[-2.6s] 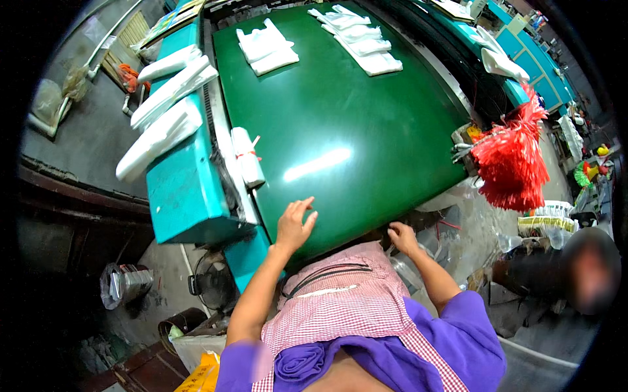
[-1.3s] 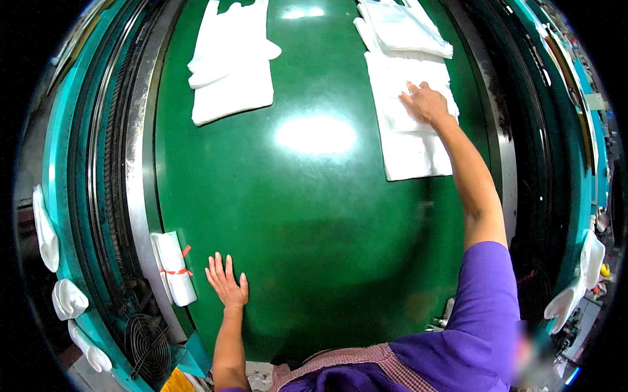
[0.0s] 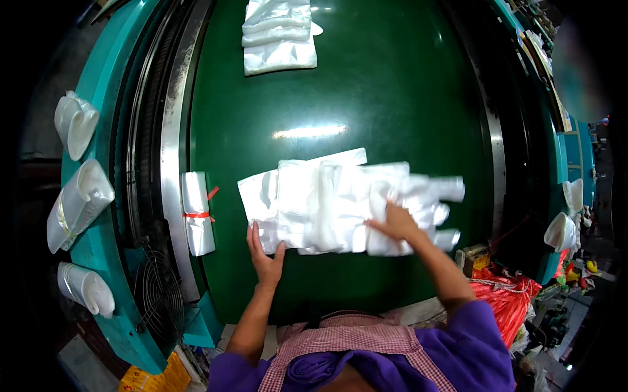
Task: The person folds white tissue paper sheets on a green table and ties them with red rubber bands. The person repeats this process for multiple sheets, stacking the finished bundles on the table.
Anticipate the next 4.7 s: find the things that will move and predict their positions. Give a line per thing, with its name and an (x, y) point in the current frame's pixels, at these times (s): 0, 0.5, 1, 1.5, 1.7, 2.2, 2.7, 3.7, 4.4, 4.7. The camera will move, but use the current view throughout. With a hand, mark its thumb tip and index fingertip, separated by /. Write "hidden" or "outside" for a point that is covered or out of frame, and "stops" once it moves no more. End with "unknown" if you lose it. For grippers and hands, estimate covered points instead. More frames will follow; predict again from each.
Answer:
white plastic bag bundle: (378, 208) (362, 191) (364, 173) (354, 271) (353, 299) (350, 312) (350, 306) (354, 317) (362, 319) (358, 310)
pile of white plastic bags: (319, 204) (373, 123) (377, 119) stops
left hand: (277, 241)/(255, 222) (334, 167)/(331, 149) (324, 220)/(315, 197) (307, 292)/(314, 286) (303, 302)/(310, 297) (303, 314)/(314, 312) (327, 309)/(340, 307) (317, 302)/(330, 298) (327, 308)/(336, 300) (327, 292)/(329, 283)
right hand: (366, 224)/(386, 208) (370, 159)/(364, 165) (357, 214)/(359, 205) (349, 289)/(349, 278) (350, 307)/(348, 295) (377, 303)/(368, 303) (344, 295)/(342, 288) (365, 285)/(358, 270) (353, 312)/(354, 295) (353, 291)/(355, 280)

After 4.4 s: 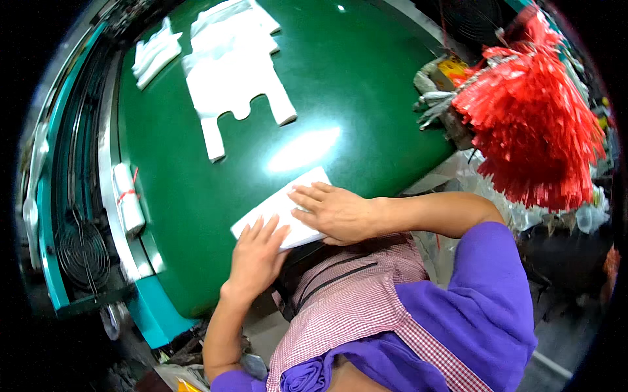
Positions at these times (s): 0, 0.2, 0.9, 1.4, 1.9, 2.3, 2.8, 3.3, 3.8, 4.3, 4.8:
white plastic bag bundle: (283, 211) (277, 209) (254, 238) (293, 228) (290, 202) (292, 200) (205, 209) (134, 188) stops
white plastic bag bundle: (234, 88) (234, 88) (234, 88) (234, 88) (234, 88) (234, 88) (234, 88) (251, 127) (256, 171) (247, 164) (241, 155)
red plastic tie strip: hidden hidden (337, 102) (239, 183) (226, 195) (258, 218) (202, 196) (136, 179) stops
left hand: (276, 245)/(278, 226) (257, 217)/(253, 202) (253, 250)/(258, 235) (271, 219)/(271, 202) (255, 207)/(255, 210) (259, 215)/(256, 214) (209, 208)/(179, 192) (184, 204)/(170, 185) (266, 253)/(267, 244) (266, 226)/(265, 209) (255, 187)/(245, 175)
right hand: (316, 236)/(300, 208) (286, 197)/(289, 185) (306, 199)/(303, 195) (270, 217)/(268, 223) (275, 240)/(280, 239) (282, 223)/(281, 217) (215, 197)/(205, 186) (274, 167)/(275, 156) (361, 217)/(332, 205) (278, 208)/(280, 200) (275, 201)/(257, 171)

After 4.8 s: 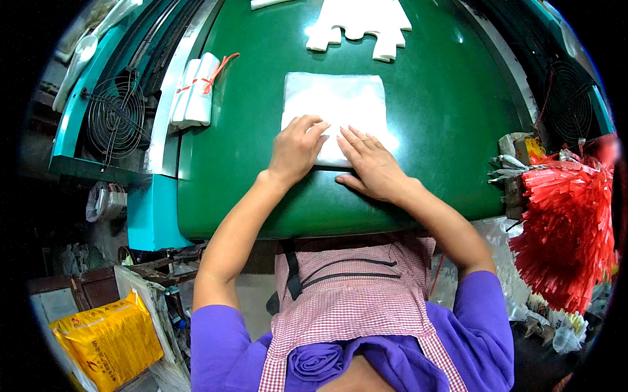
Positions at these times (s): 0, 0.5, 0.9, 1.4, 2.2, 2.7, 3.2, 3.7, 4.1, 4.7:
white plastic bag bundle: (334, 116) (340, 132) (343, 155) (340, 180) (310, 196) (316, 168) (338, 184) (335, 176) (313, 146) (233, 62)
red plastic tie strip: hidden hidden hidden hidden (480, 146) (316, 172) (333, 148) (333, 181) (316, 140) (241, 53)
left hand: (331, 149)/(328, 134) (318, 172)/(328, 160) (324, 166)/(339, 156) (311, 201)/(315, 186) (313, 215)/(320, 203) (308, 177)/(316, 160) (329, 165)/(330, 161) (327, 183)/(326, 181) (251, 119)/(249, 112) (227, 111)/(221, 95)
right hand: (343, 172)/(342, 138) (383, 149)/(369, 141) (381, 172)/(359, 166) (362, 208)/(368, 189) (421, 154)/(412, 154) (365, 225)/(356, 220) (341, 197)/(346, 191) (338, 175)/(335, 171) (322, 156)/(318, 127) (367, 46)/(367, 42)

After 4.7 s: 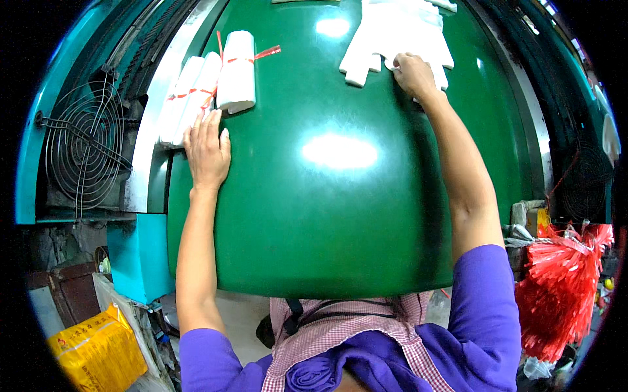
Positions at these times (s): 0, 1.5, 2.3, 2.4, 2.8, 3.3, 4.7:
white plastic bag bundle: (402, 39) (367, 215) (365, 188) (369, 186) (364, 182) (371, 226) (340, 270)
left hand: (224, 131)/(217, 111) (310, 254)/(315, 247) (351, 215)/(352, 205) (352, 233)/(359, 216) (338, 230)/(344, 215) (342, 236)/(360, 229) (338, 270)/(339, 254)
right hand: (396, 72)/(396, 68) (397, 279)/(395, 274) (360, 245)/(367, 206) (360, 245)/(368, 207) (404, 250)/(387, 226) (392, 240)/(375, 228) (468, 200)/(463, 188)

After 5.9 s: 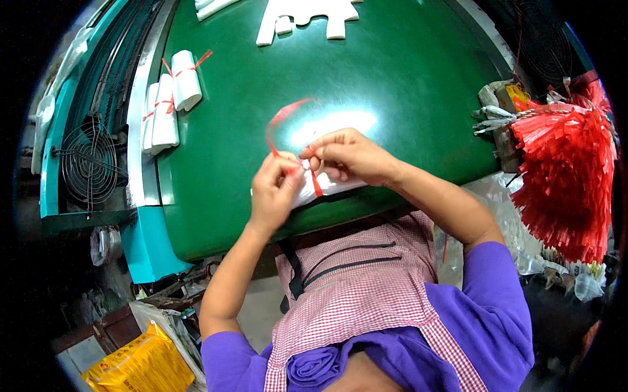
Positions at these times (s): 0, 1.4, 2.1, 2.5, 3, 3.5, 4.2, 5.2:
white plastic bag bundle: (319, 179) (202, 60) stops
white plastic bag bundle: (306, 12) (293, 8) (292, 132) (294, 137) (295, 142) (291, 119) (299, 178) (336, 171)
red plastic tie strip: (299, 157) (177, 73) stops
left hand: (307, 175)/(301, 175) (222, 131)/(222, 130) (283, 235)/(291, 207) (279, 199)/(282, 192) (300, 211)/(313, 197) (295, 175)/(296, 149) (282, 204)/(292, 191) (284, 170)/(282, 157)
right hand: (318, 167)/(305, 170) (300, 46)/(317, 40) (307, 138)/(296, 104) (377, 205)/(359, 193) (325, 189)/(318, 173) (313, 176)/(307, 139) (338, 182)/(316, 171) (333, 146)/(333, 134)

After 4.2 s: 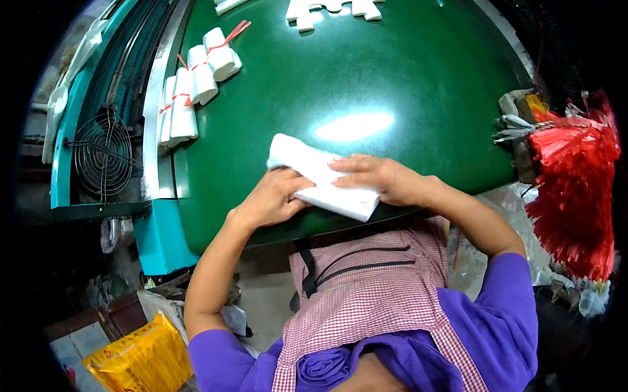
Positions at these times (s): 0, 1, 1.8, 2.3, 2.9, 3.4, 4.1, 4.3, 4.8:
white plastic bag bundle: (322, 178) (341, 172) (298, 196) (341, 186) (335, 180) (322, 171) (315, 157) (313, 149) (318, 151)
red plastic tie strip: hidden hidden (435, 96) (305, 142) (312, 160) (297, 161) (293, 166) (292, 161) (297, 164)
left hand: (302, 202)/(312, 190) (305, 168)/(303, 155) (296, 198)/(307, 180) (331, 186)/(338, 167) (323, 163)/(321, 163) (274, 133)/(271, 139) (301, 186)/(302, 156) (299, 179)/(298, 149) (302, 183)/(300, 150)
right hand: (359, 183)/(337, 171) (356, 147)/(356, 135) (373, 185)/(363, 179) (348, 204)/(348, 209) (330, 174)/(329, 183) (313, 201)/(318, 193) (465, 91)/(462, 85) (480, 82)/(477, 78) (543, 116)/(542, 116)

